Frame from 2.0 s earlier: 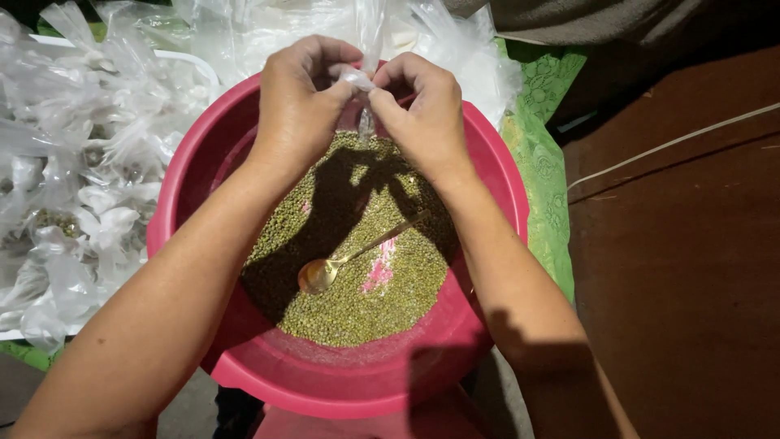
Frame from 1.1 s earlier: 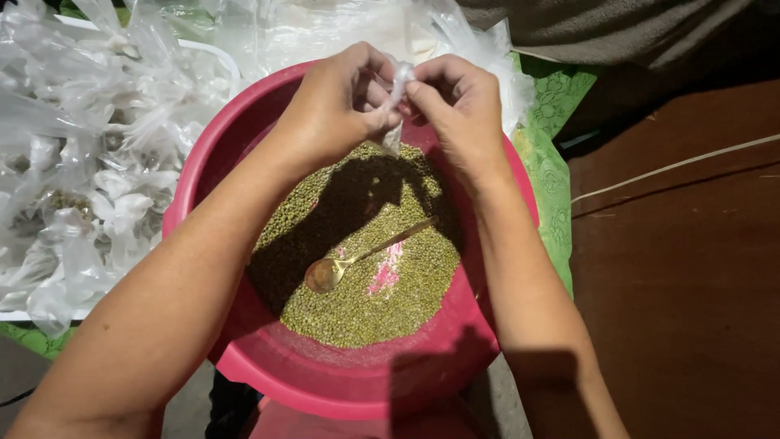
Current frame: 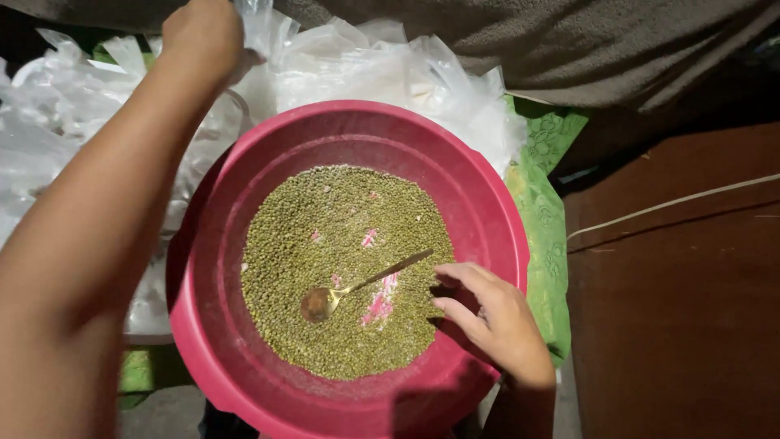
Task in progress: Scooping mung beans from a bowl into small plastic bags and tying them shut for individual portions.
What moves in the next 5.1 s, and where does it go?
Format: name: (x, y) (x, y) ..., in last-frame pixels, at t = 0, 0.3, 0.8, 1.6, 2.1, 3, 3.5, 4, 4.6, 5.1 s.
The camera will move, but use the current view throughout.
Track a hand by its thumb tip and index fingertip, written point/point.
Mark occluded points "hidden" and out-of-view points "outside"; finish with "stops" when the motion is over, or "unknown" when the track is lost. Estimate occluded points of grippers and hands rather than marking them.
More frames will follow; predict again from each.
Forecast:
gold metal spoon: (351, 289) (351, 289) (351, 289) (351, 288) (353, 243) (531, 130) (518, 138) (514, 153) (520, 150) (510, 161)
small clear plastic bag: (256, 30) (260, 35) (405, 113) (374, 146) (375, 160) (392, 173) (371, 201) stops
left hand: (265, 61)/(230, 47) (292, 71)/(249, 29) (424, 154)/(418, 119) (387, 119)/(368, 109) (397, 155)/(383, 123) (413, 166)/(415, 130) (420, 171)/(435, 142) (420, 175)/(440, 134) stops
right hand: (435, 302)/(435, 270) (438, 295)/(438, 264) (448, 105)/(461, 69) (379, 278)/(377, 277) (405, 238)/(371, 241) (588, 142)/(568, 123) (571, 148)/(553, 134) (572, 163)/(546, 149) (580, 159)/(553, 146) (569, 169)/(548, 155)

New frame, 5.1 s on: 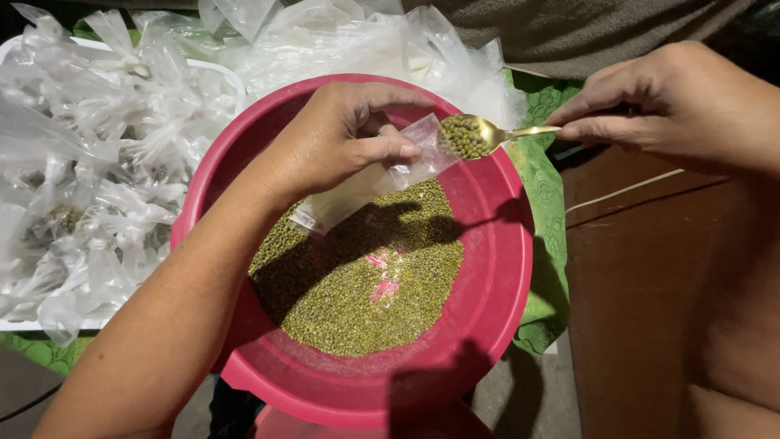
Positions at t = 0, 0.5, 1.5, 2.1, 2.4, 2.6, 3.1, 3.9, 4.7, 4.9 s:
gold metal spoon: (512, 133) (475, 106) (444, 195) (493, 77) (384, 224) (348, 239) stops
small clear plastic bag: (373, 179) (374, 177) (349, 171) (345, 166) (343, 163) (350, 165) (438, 85) (432, 134) (396, 149) (412, 109)
left hand: (420, 156)/(440, 113) (415, 167)/(425, 69) (380, 142)/(407, 64) (388, 125)/(390, 29) (366, 120)/(389, 23) (372, 124)/(395, 30) (392, 168)/(399, 90) (366, 160)/(388, 115) (432, 141)/(424, 158) (418, 128)/(414, 153)
right hand: (570, 140)/(548, 127) (527, 105)/(526, 99) (489, 207)/(473, 200) (528, 114)/(525, 106) (432, 212)/(424, 205) (439, 129)/(429, 100) (504, 21)/(511, 28) (497, 88)/(508, 82) (420, 92)/(415, 94) outside

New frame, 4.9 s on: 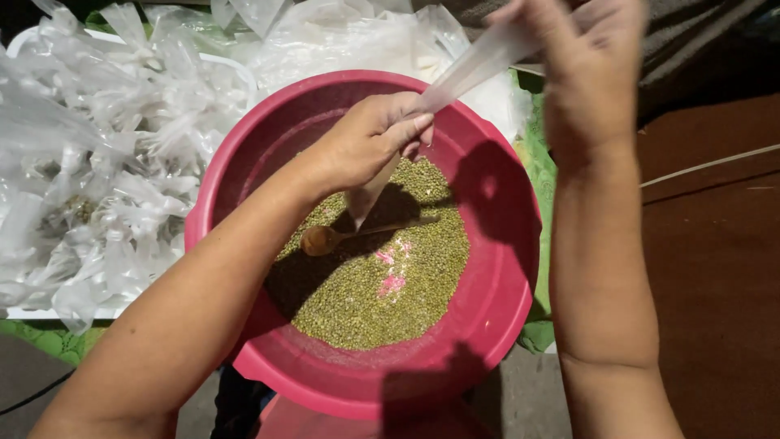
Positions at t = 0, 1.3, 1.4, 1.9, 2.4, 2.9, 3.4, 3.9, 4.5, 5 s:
small clear plastic bag: (427, 104) (437, 143) (431, 144) (395, 113) (405, 142) (383, 121) (403, 126) (414, 117) (423, 121) (367, 80)
left hand: (432, 122)/(427, 146) (432, 165)/(408, 186) (418, 168)/(405, 180) (416, 87)/(414, 92) (425, 117)/(404, 123) (397, 107)/(401, 113) (422, 119)/(415, 122) (426, 105)/(430, 122) (432, 145)/(418, 120) (369, 92)/(378, 87)
right hand: outside outside/(534, 54) (549, 14)/(516, 68) (404, 155)/(394, 149) (430, 131)/(431, 127) (437, 117)/(446, 96) (419, 134)/(423, 130) (430, 118)/(434, 115) (438, 121)/(434, 119) (437, 121)/(442, 105)

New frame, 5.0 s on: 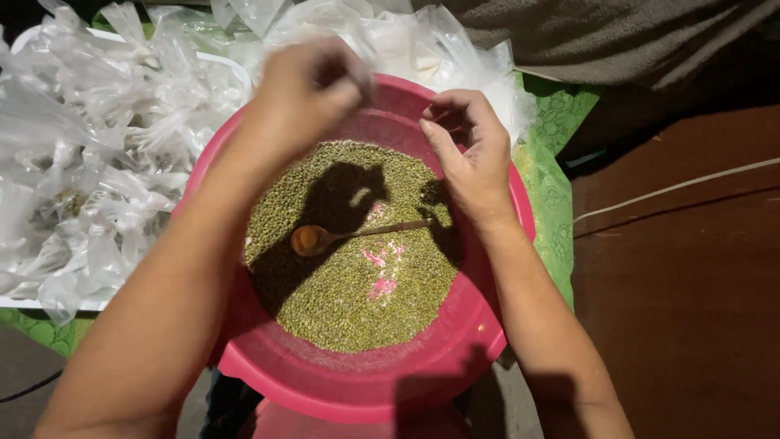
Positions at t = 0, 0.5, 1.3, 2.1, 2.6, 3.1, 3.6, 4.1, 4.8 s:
gold metal spoon: (347, 234) (347, 234) (347, 234) (347, 234) (347, 234) (347, 234) (345, 234) (355, 229) (517, 66)
small clear plastic bag: hidden hidden (322, 20) (333, 19) (342, 19) (383, 108) (306, 101) (319, 111) (356, 120)
left hand: (356, 92)/(365, 86) (87, 75)/(40, 47) (323, 1)/outside unknown
right hand: (425, 122)/(430, 106) (420, 125)/(419, 111) (400, 149)/(398, 136) (395, 150)/(397, 136) (420, 135)/(414, 117) (402, 147)/(402, 107) (365, 240)/(359, 226) (374, 228)/(372, 234) (565, 88)/(553, 70)

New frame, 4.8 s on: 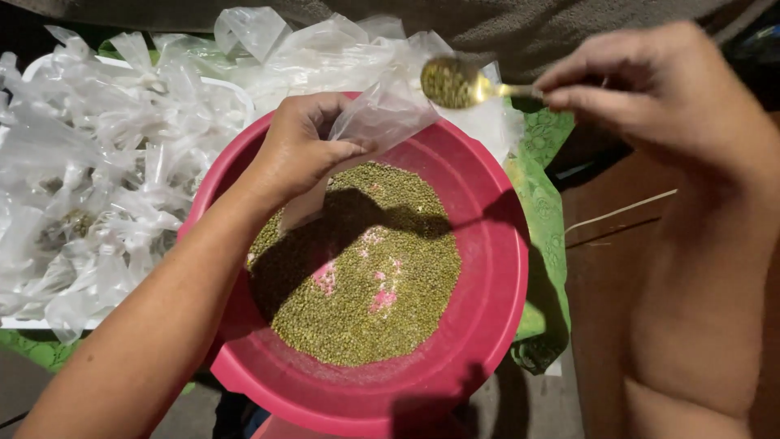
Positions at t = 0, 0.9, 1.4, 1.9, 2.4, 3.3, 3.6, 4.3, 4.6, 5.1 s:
gold metal spoon: (502, 90) (371, 295) (504, 83) (422, 199) (333, 259) stops
small clear plastic bag: (353, 140) (342, 148) (357, 141) (349, 139) (359, 142) (392, 119) (374, 132) (387, 115) (396, 138) (410, 121)
left hand: (375, 150)/(370, 130) (367, 128)/(358, 119) (379, 142)/(374, 119) (372, 130)/(365, 116) (377, 137)/(370, 125) (392, 162)/(388, 112) (399, 160)/(406, 152) (366, 161)/(361, 164) (400, 162)/(383, 174) (381, 151)/(381, 174)
right hand: (547, 108)/(535, 93) (392, 278)/(393, 287) (548, 106)/(545, 90) (464, 206)/(454, 197) (398, 123)/(402, 94) (425, 80)/(436, 75) (405, 83)/(412, 80) (360, 114)/(361, 105) (401, 97)/(378, 118) (516, 64)/(465, 66)

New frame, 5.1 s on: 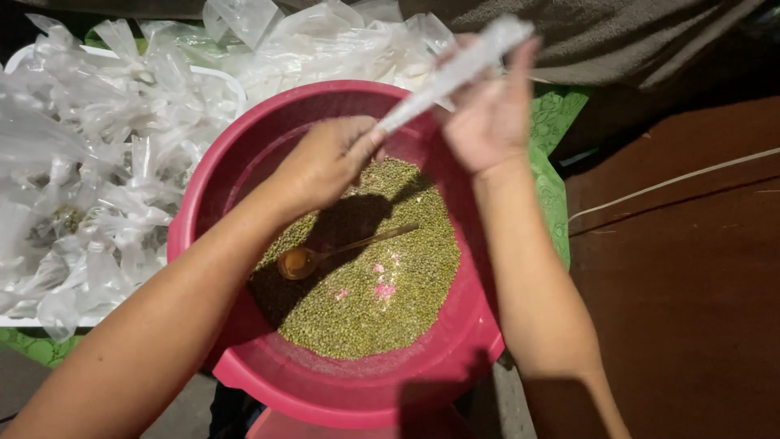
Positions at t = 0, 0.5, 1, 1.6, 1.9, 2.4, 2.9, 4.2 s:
small clear plastic bag: (408, 110) (417, 149) (383, 125) (321, 107) (341, 134) (347, 130) (315, 99) (355, 110)
left hand: (379, 142)/(379, 165) (400, 174)/(380, 198) (356, 157)/(363, 162) (324, 63)/(319, 61) (363, 110)/(362, 113) (362, 129)/(362, 110) (328, 86)/(336, 86) (360, 105)/(367, 117)
right hand: (520, 46)/(465, 50) (482, 58)/(455, 77) (446, 58)/(427, 79) (354, 124)/(349, 106) (363, 111)/(355, 103) (384, 96)/(395, 87) (390, 101)/(391, 85) (365, 112)/(360, 104)

